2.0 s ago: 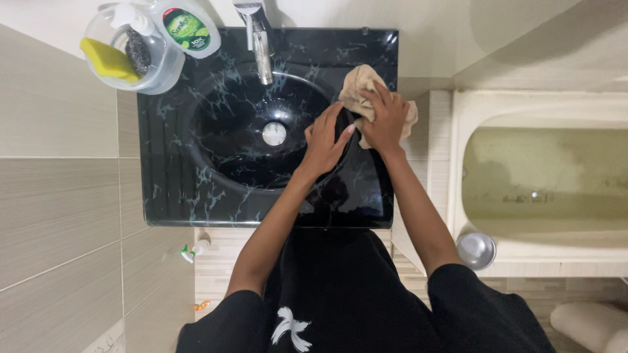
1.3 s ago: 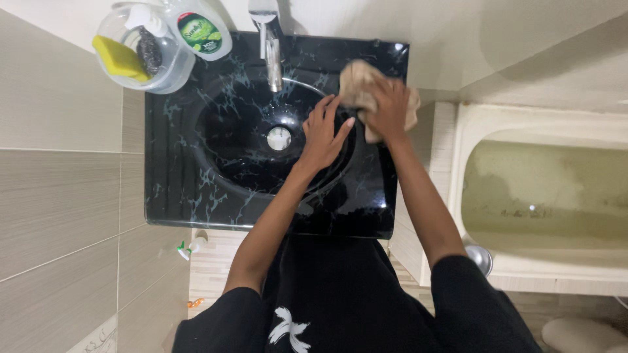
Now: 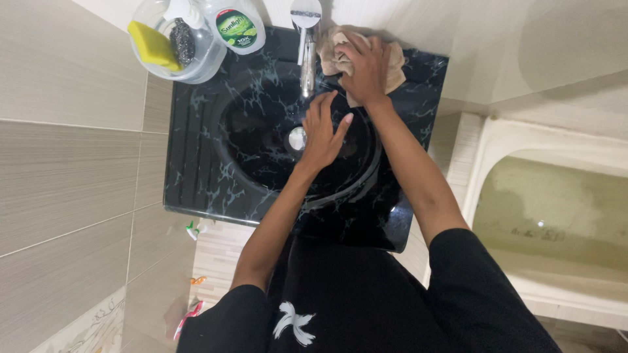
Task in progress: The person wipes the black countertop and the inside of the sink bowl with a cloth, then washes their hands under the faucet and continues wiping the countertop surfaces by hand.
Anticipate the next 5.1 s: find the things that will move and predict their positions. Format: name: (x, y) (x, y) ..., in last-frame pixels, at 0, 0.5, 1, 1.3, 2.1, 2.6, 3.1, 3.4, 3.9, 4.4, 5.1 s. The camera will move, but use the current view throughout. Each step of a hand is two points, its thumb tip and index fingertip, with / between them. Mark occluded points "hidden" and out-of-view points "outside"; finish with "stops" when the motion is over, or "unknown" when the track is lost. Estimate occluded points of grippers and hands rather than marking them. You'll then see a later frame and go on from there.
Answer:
beige cloth: (360, 61) (374, 64) (403, 69) (396, 99) (393, 115) (379, 127) (363, 125) (369, 129) (313, 98) (324, 99) (359, 128)
left hand: (350, 118)/(334, 92) (353, 120)/(337, 93) (352, 123)/(339, 96) (351, 123)/(340, 96) (361, 134)/(355, 108) (361, 133)/(341, 104) (307, 157)/(292, 134) (240, 135)/(224, 122) (245, 139)/(226, 130) (254, 140)/(230, 131) (254, 140)/(230, 132)
right hand: (348, 72)/(339, 55) (361, 73)/(358, 54) (391, 79)/(389, 62) (387, 103)/(384, 89) (384, 120)/(381, 106) (364, 132)/(363, 120) (350, 130)/(343, 121) (358, 143)/(345, 134) (299, 108)/(296, 110) (309, 114)/(309, 117) (346, 136)/(331, 131)

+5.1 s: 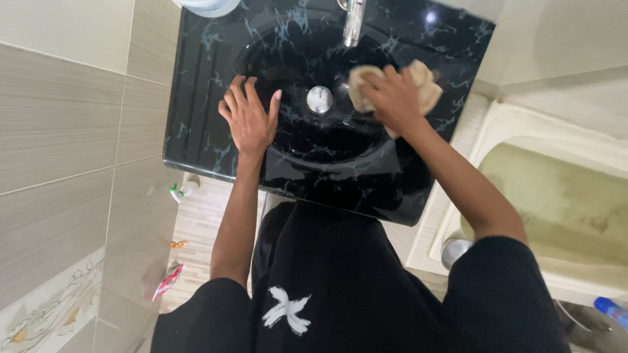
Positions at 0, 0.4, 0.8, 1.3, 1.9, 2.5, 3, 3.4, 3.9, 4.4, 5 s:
beige cloth: (394, 91) (389, 114) (378, 127) (341, 149) (277, 118) (280, 75) (296, 140) (288, 68) (332, 152) (379, 98) (314, 61)
left hand: (278, 91)/(251, 78) (274, 95)/(252, 83) (265, 97)/(253, 85) (246, 101)/(244, 88) (219, 96)/(228, 83) (222, 97)/(233, 87) (222, 94)/(233, 85) (222, 97)/(232, 90) (226, 95)/(237, 87) (262, 100)/(253, 88) (260, 98)/(251, 84)
right hand: (378, 98)/(362, 91) (369, 129)/(355, 112) (356, 132)/(350, 113) (325, 149)/(317, 131) (270, 118)/(278, 92) (273, 75)/(292, 55) (280, 132)/(287, 108) (289, 59)/(317, 56) (319, 155)/(313, 129) (363, 97)/(354, 78) (306, 82)/(297, 74)

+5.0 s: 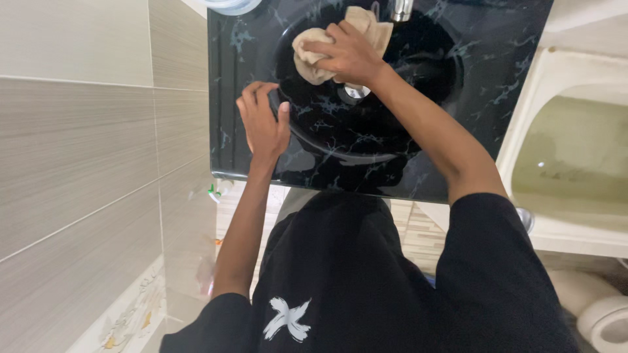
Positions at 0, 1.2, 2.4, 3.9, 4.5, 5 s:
beige cloth: (339, 44) (299, 87) (388, 65) (411, 70) (344, 75) (302, 89)
left hand: (288, 100)/(275, 85) (266, 96)/(260, 83) (274, 98)/(267, 86) (272, 96)/(268, 87) (271, 99)/(264, 89) (264, 98)/(258, 86)
right hand: (332, 68)/(320, 61) (299, 69)/(297, 46) (363, 48)/(360, 32) (391, 59)/(388, 43) (325, 63)/(317, 50) (302, 72)/(296, 54)

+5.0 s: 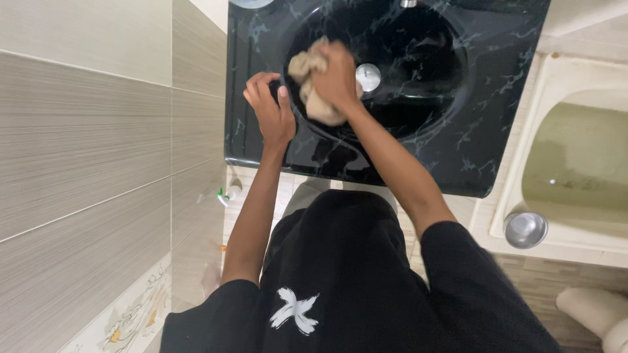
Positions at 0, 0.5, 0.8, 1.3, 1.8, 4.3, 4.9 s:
beige cloth: (318, 83) (327, 111) (418, 119) (431, 93) (441, 99) hidden outside
left hand: (283, 86)/(277, 76) (284, 88)/(279, 76) (287, 91)/(282, 81) (315, 96)/(303, 81) (306, 95)/(294, 81) unknown
right hand: (319, 67)/(314, 49) (322, 106)/(316, 90) (402, 119)/(398, 104) (418, 107)/(407, 90) (447, 93)/(453, 75) unknown

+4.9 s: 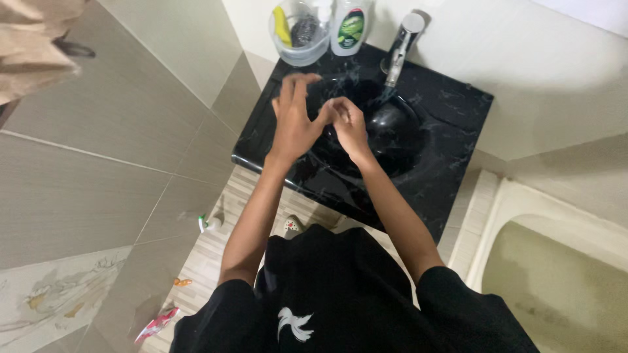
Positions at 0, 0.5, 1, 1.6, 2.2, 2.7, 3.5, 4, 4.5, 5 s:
steel wool scrubber: (305, 29) (305, 29) (305, 29) (305, 29) (305, 29) (305, 29) (305, 29) (305, 29) (305, 29) (314, 17)
chrome faucet lever handle: (412, 27) (412, 27) (394, 19) (407, 16) (407, 16) (407, 16) (411, 19) (431, 58) stops
left hand: (328, 107)/(316, 77) (374, 59)/(369, 48) (387, 38)/(383, 55) (354, 65)/(368, 72) (398, 97)/(395, 94) (374, 73)/(377, 100) (414, 58)/(413, 27) (376, 96)/(369, 77) (367, 98)/(363, 83) (317, 39)/(310, 23)
right hand: (327, 105)/(324, 106) (378, 99)/(370, 99) (372, 83)/(367, 84) (383, 74)/(373, 71) (394, 90)/(368, 87) (370, 97)/(370, 97) (393, 68)/(377, 59) (372, 89)/(351, 85) (365, 103)/(349, 94) (355, 125)/(345, 125)

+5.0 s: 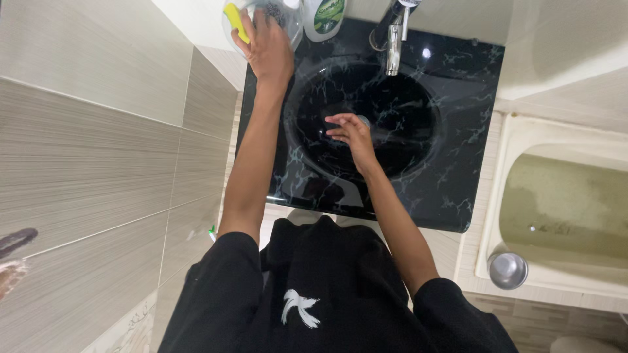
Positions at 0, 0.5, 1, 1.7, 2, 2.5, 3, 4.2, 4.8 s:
steel wool scrubber: (269, 14) (271, 22) (237, 108) hidden hidden hidden hidden hidden hidden
left hand: (280, 32)/(267, 16) (271, 13)/outside (244, 103)/(239, 94) (282, 102)/(265, 83) (256, 100)/(243, 94) (265, 108)/(248, 88) (261, 88)/(242, 70) (269, 87)/(246, 71) (296, 104)/(287, 82)
right hand: (343, 118)/(333, 119) (339, 122)/(330, 121) (319, 123)/(315, 122) (292, 142)/(300, 112) (292, 138)/(301, 115) (292, 137)/(297, 117) (295, 134)/(302, 108) (302, 133)/(304, 110) (292, 138)/(292, 116)

